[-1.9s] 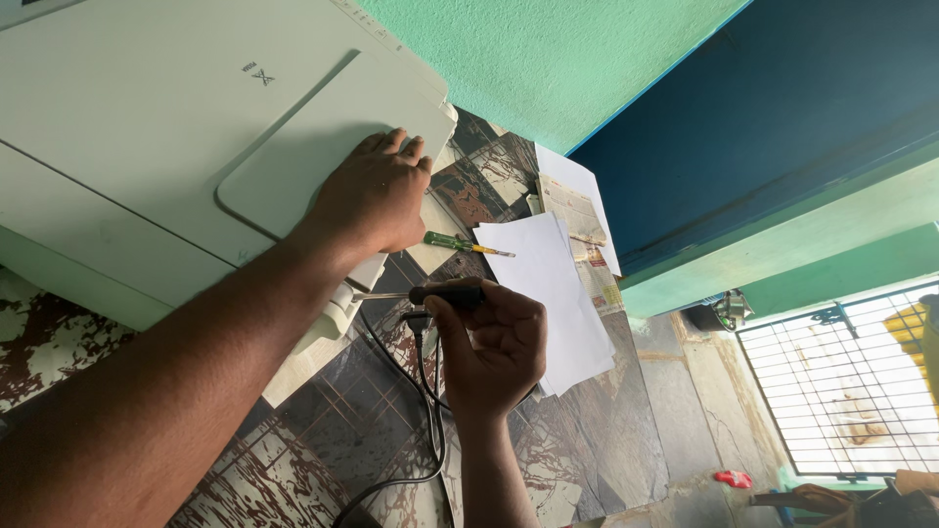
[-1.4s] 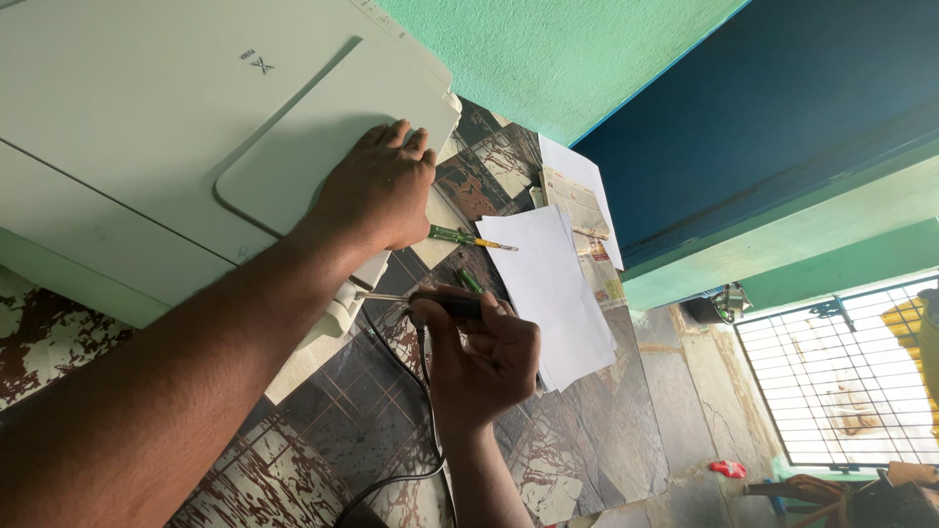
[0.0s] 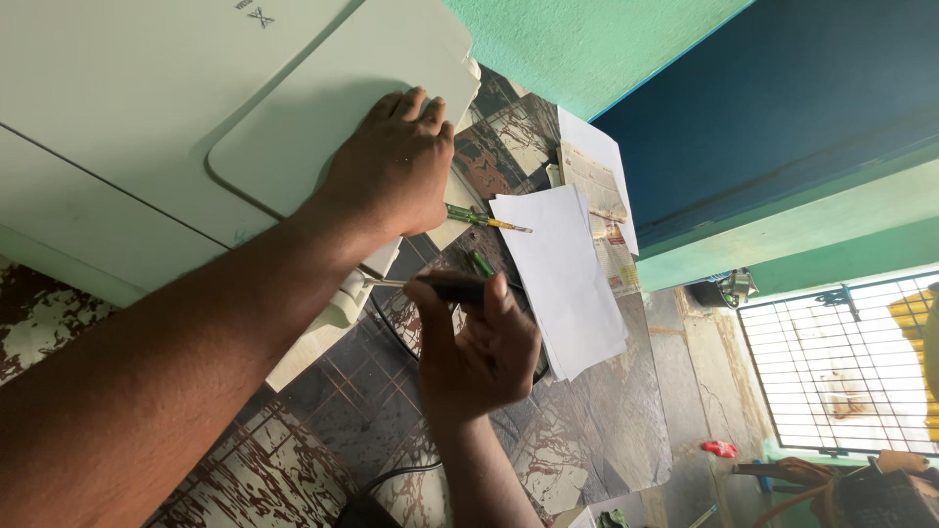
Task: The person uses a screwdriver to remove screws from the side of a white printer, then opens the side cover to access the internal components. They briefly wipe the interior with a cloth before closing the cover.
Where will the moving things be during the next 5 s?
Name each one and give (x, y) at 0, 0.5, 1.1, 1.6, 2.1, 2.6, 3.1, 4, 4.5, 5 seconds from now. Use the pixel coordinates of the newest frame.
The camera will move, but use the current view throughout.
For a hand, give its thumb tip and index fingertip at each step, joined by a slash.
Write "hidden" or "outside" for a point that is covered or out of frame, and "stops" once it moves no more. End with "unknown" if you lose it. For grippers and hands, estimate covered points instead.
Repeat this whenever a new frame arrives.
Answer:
black-handled screwdriver: (433, 286) (440, 272) (442, 281) (443, 278) (449, 269) (451, 267) (452, 291) (451, 277) (439, 269) (463, 293)
right hand: (426, 288)/(490, 277) (445, 272)/(499, 241) (442, 276)/(502, 263) (437, 277)/(501, 262) (443, 263)/(505, 245) (455, 269)/(506, 234) (477, 291)/(508, 280) (441, 263)/(499, 238) (433, 267)/(477, 232) (465, 295)/(517, 271)

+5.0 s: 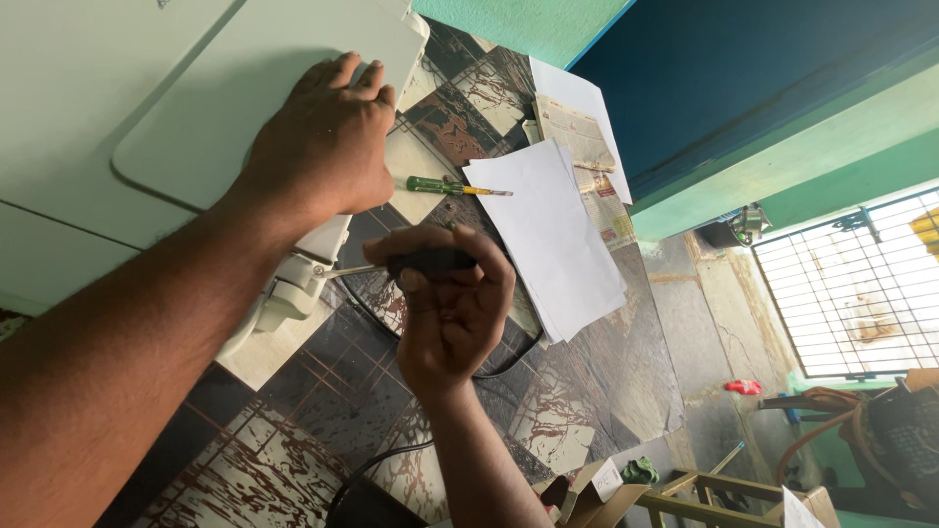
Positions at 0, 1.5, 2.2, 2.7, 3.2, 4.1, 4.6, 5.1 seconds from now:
black-handled screwdriver: (405, 264) (379, 265) (409, 263) (395, 263) (365, 277) (366, 312) (380, 286) (394, 286)
right hand: (411, 267)/(458, 233) (379, 263)/(409, 224) (401, 258)/(462, 232) (377, 256)/(444, 235) (327, 284)/(414, 251) (358, 313)/(385, 302) (370, 286)/(399, 274) (396, 286)/(419, 280)

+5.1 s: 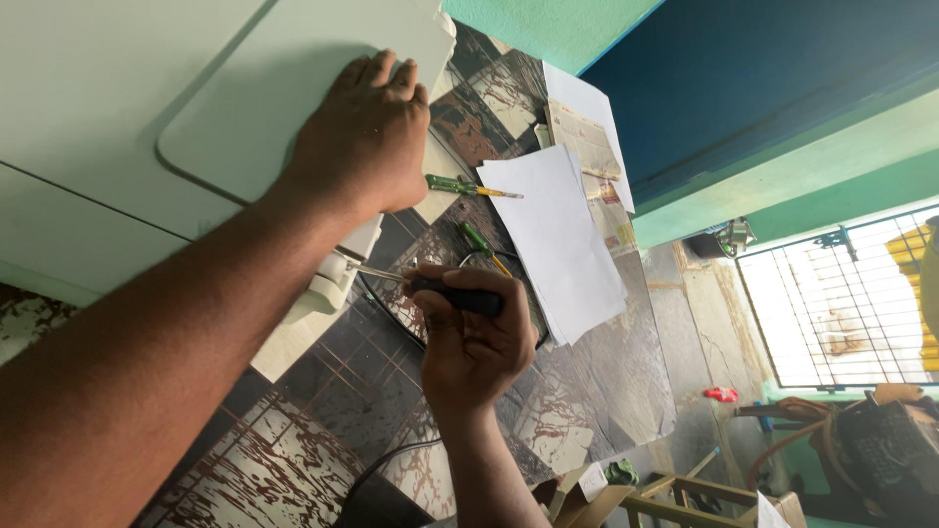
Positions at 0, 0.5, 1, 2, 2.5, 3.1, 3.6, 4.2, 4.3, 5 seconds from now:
black-handled screwdriver: (427, 286) (427, 273) (425, 289) (357, 338) (397, 316) (416, 275) (419, 269) (430, 247) (429, 244) (428, 256)
right hand: (428, 286)/(453, 281) (438, 269)/(464, 245) (438, 294)/(455, 285) (312, 335)/(358, 324) (387, 307)/(402, 311) (428, 275)/(439, 260) (415, 263)/(449, 237) (416, 239)/(470, 207) (411, 237)/(467, 214) (424, 247)/(471, 224)

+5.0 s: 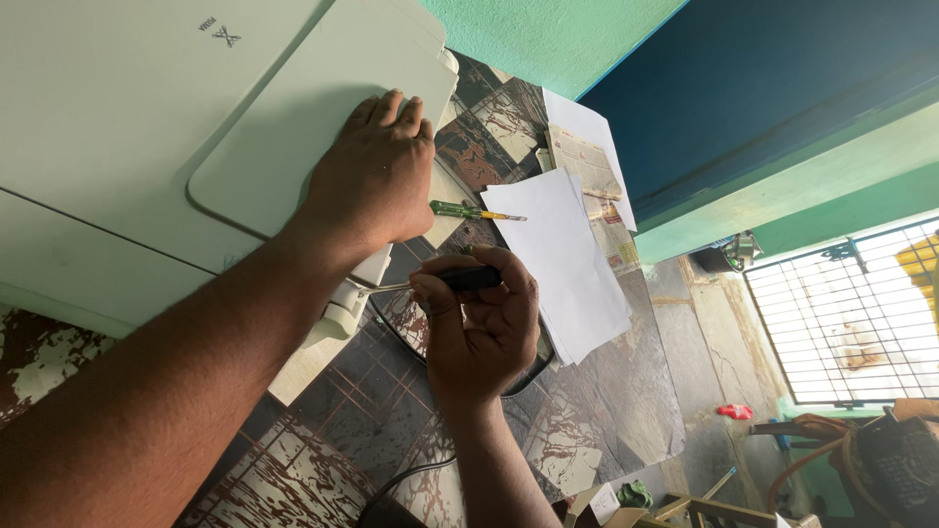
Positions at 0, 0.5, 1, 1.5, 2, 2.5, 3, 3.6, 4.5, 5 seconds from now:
black-handled screwdriver: (439, 282) (436, 278) (431, 281) (437, 283) (438, 268) (434, 279) (432, 305) (426, 306) (436, 293) (435, 281)
right hand: (435, 273)/(478, 250) (428, 270)/(474, 239) (430, 277)/(467, 237) (407, 271)/(473, 230) (433, 263)/(487, 254) (432, 284)/(490, 262) (434, 311)/(496, 300) (440, 312)/(494, 299) (448, 290)/(501, 270) (425, 277)/(486, 255)

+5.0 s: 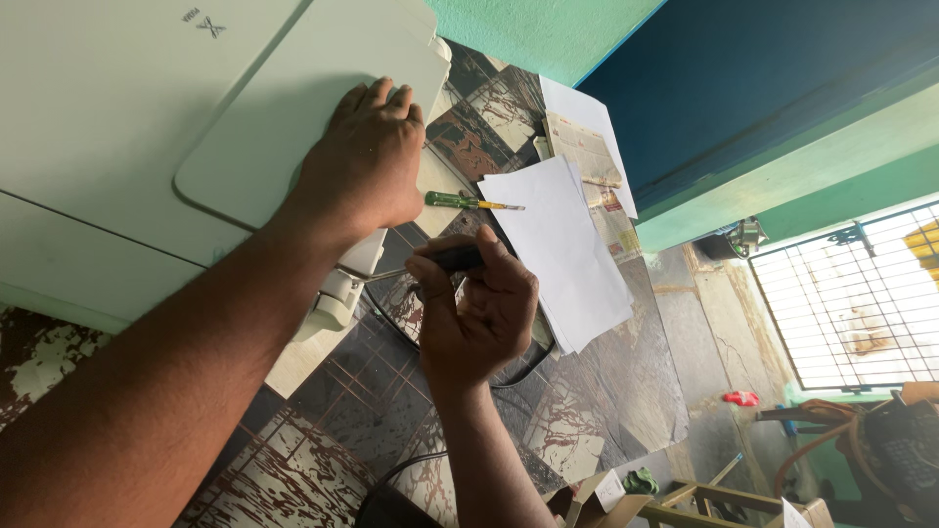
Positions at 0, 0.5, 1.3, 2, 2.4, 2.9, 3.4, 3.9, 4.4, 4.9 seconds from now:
black-handled screwdriver: (427, 264) (419, 282) (406, 288) (423, 282) (432, 291) (432, 294) (414, 298) (431, 284) (428, 287) (419, 270)
right hand: (417, 260)/(479, 236) (400, 280)/(466, 251) (392, 293)/(435, 266) (435, 288)/(490, 253) (447, 297)/(495, 277) (444, 297)/(482, 276) (413, 304)/(447, 283) (451, 282)/(483, 246) (421, 281)/(437, 274) (399, 268)/(420, 278)

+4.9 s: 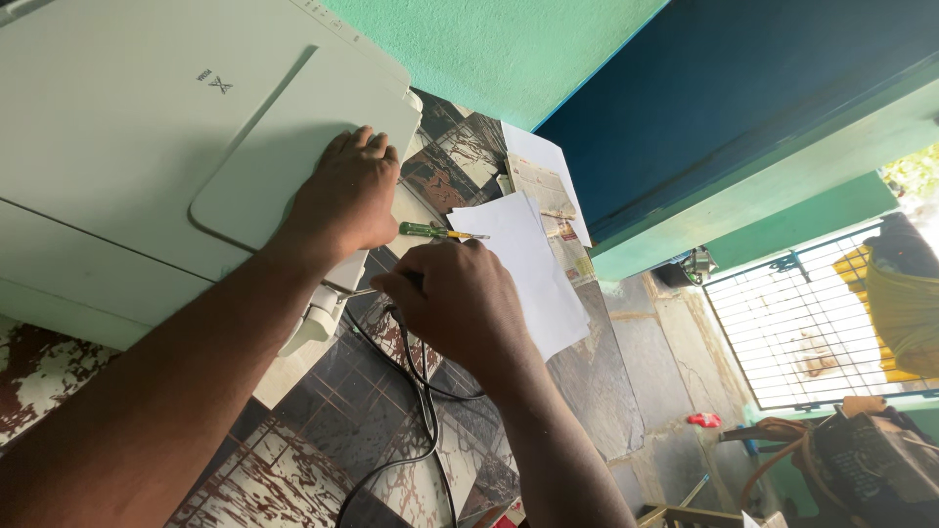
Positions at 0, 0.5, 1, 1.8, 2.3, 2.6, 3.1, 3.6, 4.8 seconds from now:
black-handled screwdriver: (396, 283) (401, 299) (387, 298) (466, 321) (422, 310) (411, 312) (400, 308) (406, 299) (409, 301)
left hand: (369, 208)/(380, 157) (368, 206)/(384, 153) (370, 209)/(384, 153) (407, 211)/(401, 203) (318, 295)/(314, 257) (311, 290)/(316, 256) (346, 299)/(318, 248) (328, 253)/(316, 228) (325, 255)/(309, 226)
right hand: (379, 281)/(397, 290) (410, 288)/(393, 302) (420, 296)/(393, 311) (486, 329)/(487, 317) (433, 316)/(456, 295) (418, 315)/(442, 300) (409, 304)/(416, 286) (392, 292)/(418, 260) (435, 304)/(449, 278)

